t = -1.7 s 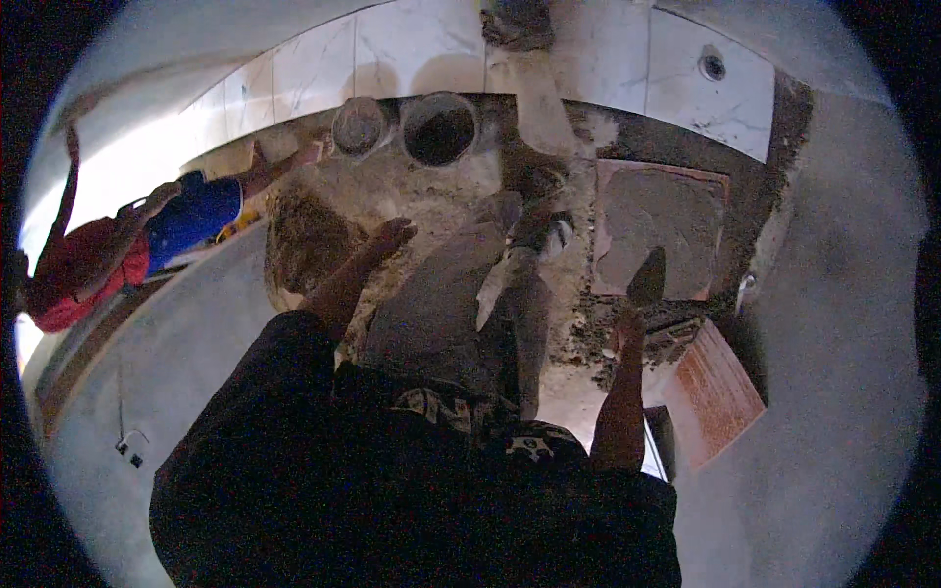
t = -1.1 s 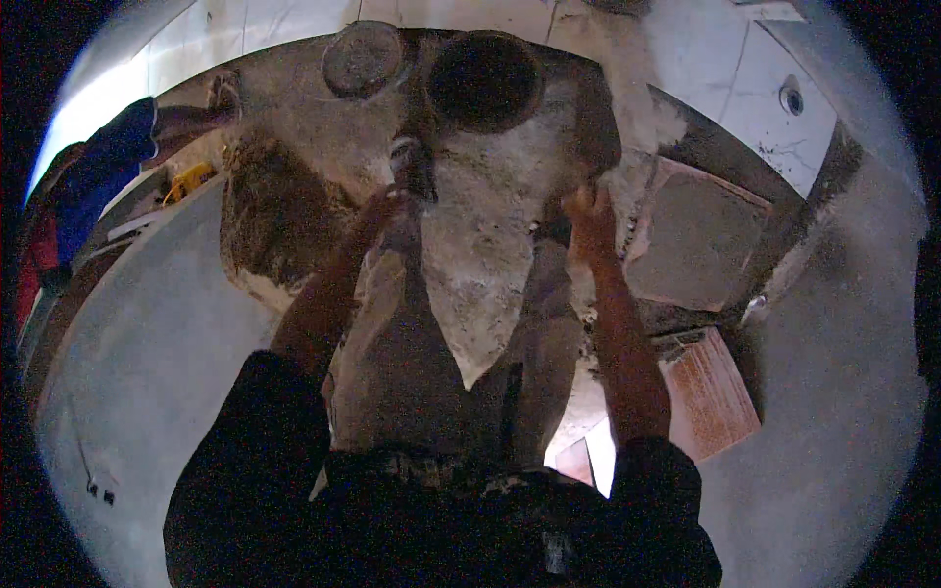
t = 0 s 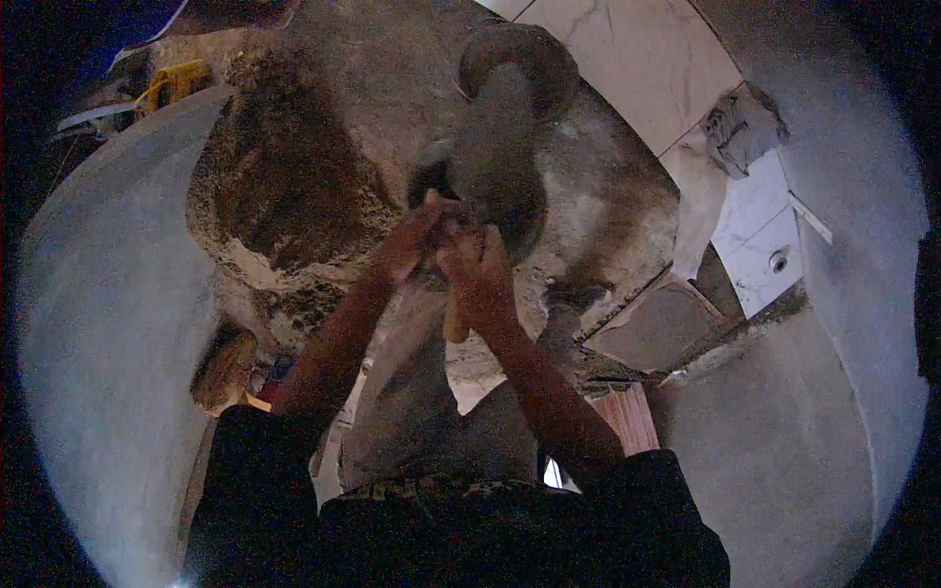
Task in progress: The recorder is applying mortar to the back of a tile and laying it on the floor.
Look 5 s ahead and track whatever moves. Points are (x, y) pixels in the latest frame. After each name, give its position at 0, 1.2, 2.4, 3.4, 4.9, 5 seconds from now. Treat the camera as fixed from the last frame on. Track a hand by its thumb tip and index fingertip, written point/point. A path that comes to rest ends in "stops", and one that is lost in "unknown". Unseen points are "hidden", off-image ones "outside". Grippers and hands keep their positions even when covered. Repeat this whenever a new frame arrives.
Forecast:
trowel with wooden handle: (482, 198) (605, 353) (613, 353) (613, 298) (657, 273) (655, 266)
small bucket of mortar: (520, 68) (520, 68) (630, 253) stops
empty dark bucket: (473, 203) (355, 110) stops
left hand: (437, 194)/(467, 208) (487, 46)/(480, 33) (624, 246)/(616, 238) (725, 181)/(729, 167) (633, 202)/(631, 184) (629, 198)/(627, 181)
right hand: (443, 260)/(473, 230) (577, 363)/(577, 358) (595, 378)/(601, 369) (591, 341)/(597, 330) (656, 300)/(665, 286) (655, 295)/(664, 280)

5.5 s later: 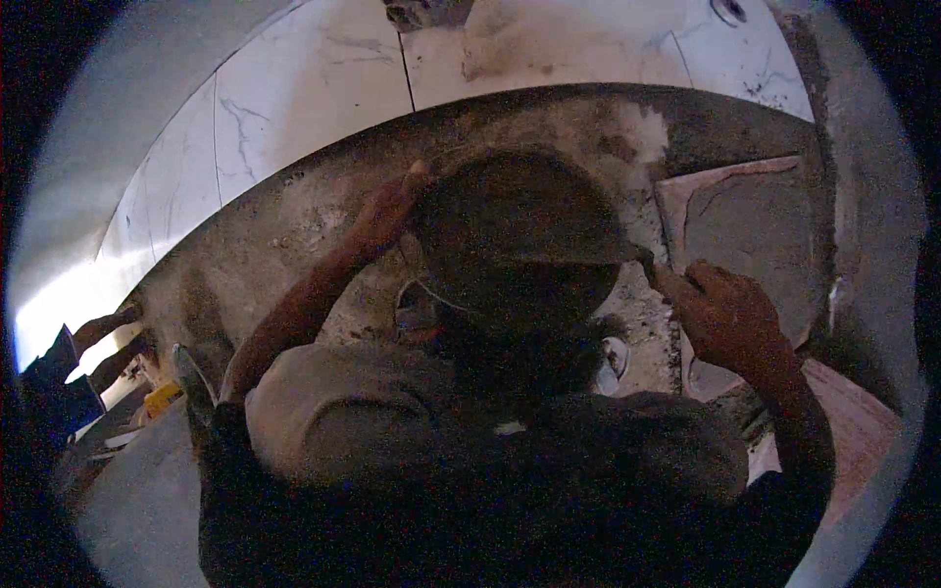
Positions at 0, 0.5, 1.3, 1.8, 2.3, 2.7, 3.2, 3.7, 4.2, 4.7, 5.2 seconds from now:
trowel with wooden handle: (595, 253) (583, 175) (592, 275) (539, 297) (599, 252) (771, 292) (786, 300) (771, 284) (772, 306) (747, 279) (739, 292)
small bucket of mortar: (518, 240) (531, 217) (541, 224) (526, 217) (525, 224) (521, 216) (526, 220) (503, 209) (513, 219) (502, 210) (521, 216)
left hand: (417, 194)/(419, 177) (512, 85)/(501, 108) (523, 106)/(531, 123) (498, 93)/(489, 122) (474, 98)/(464, 107) (468, 93)/(454, 109) (489, 91)/(478, 110) (456, 86)/(461, 87) (472, 89)/(464, 105) (462, 93)/(454, 102) (469, 81)/(469, 93)
right hand: (690, 306)/(662, 266) (651, 244)/(641, 210) (628, 307)/(631, 278) (586, 304)/(581, 296) (644, 346)/(628, 322) (735, 339)/(745, 324) (765, 350)/(771, 340) (758, 329)/(757, 321) (745, 323)/(754, 312) (745, 314)/(747, 302) (719, 337)/(727, 326)

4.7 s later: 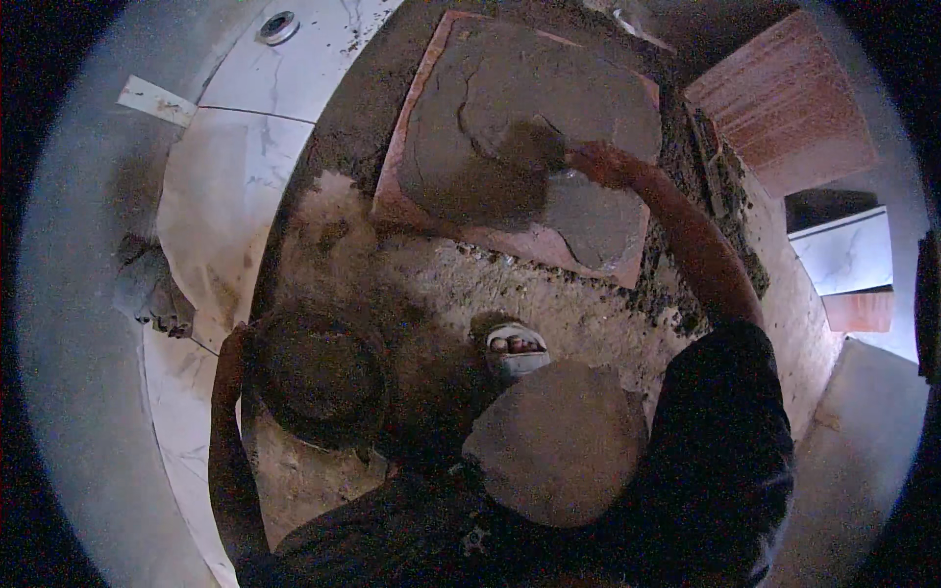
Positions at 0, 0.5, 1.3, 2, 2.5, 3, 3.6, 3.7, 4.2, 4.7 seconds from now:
trowel with wooden handle: (537, 144) (553, 155) (577, 169) (521, 92) (516, 144) (560, 140) (306, 387) (310, 390) (349, 375) (319, 397)
small bucket of mortar: (316, 376) (315, 377) (317, 378) (318, 376) (318, 374) (316, 375) (315, 379) (315, 379) (312, 386) (296, 410)
left hand: (246, 328)/(255, 329) (235, 326)/(250, 322) (234, 325)/(245, 318) (234, 331)/(240, 319) (236, 330)/(253, 333) (238, 333)/(250, 336) (234, 376)/(236, 371) (238, 393)/(236, 387) (239, 418)/(254, 420) (241, 448)/(252, 453)
right hand: (575, 162)/(568, 151) (591, 199)/(586, 183) (603, 229)/(602, 218) (544, 132)/(548, 137) (551, 156)/(546, 145) (600, 190)/(588, 168) (362, 397)/(355, 375) (360, 402)/(358, 379) (388, 361)/(366, 349) (340, 407)/(332, 366)

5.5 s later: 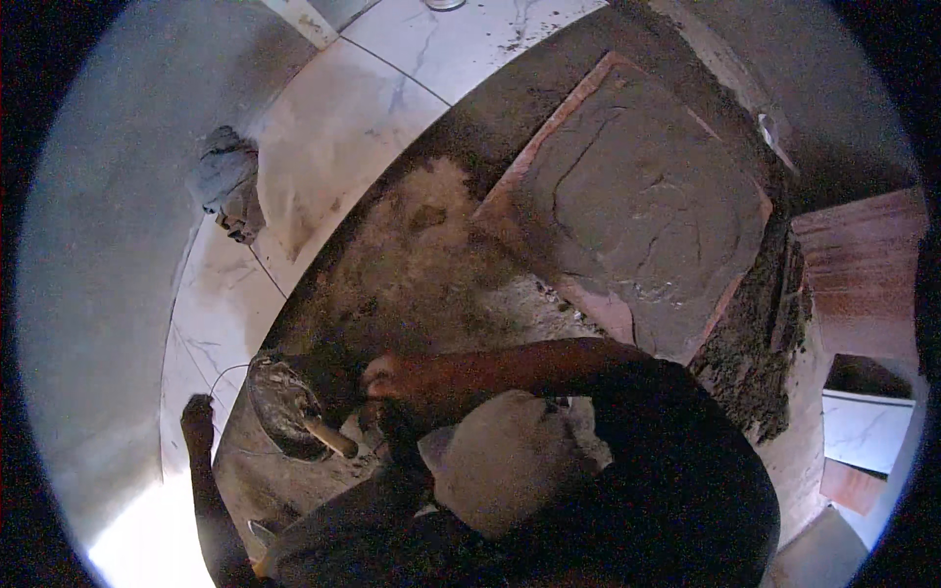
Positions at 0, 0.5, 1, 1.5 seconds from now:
left hand: (203, 401)/(203, 393) (409, 208)/(408, 198) (451, 186)/(442, 179) (438, 206)/(455, 206)
right hand: (373, 387)/(372, 376) (556, 337)/(553, 332) (684, 385)/(684, 381) (678, 368)/(675, 366)

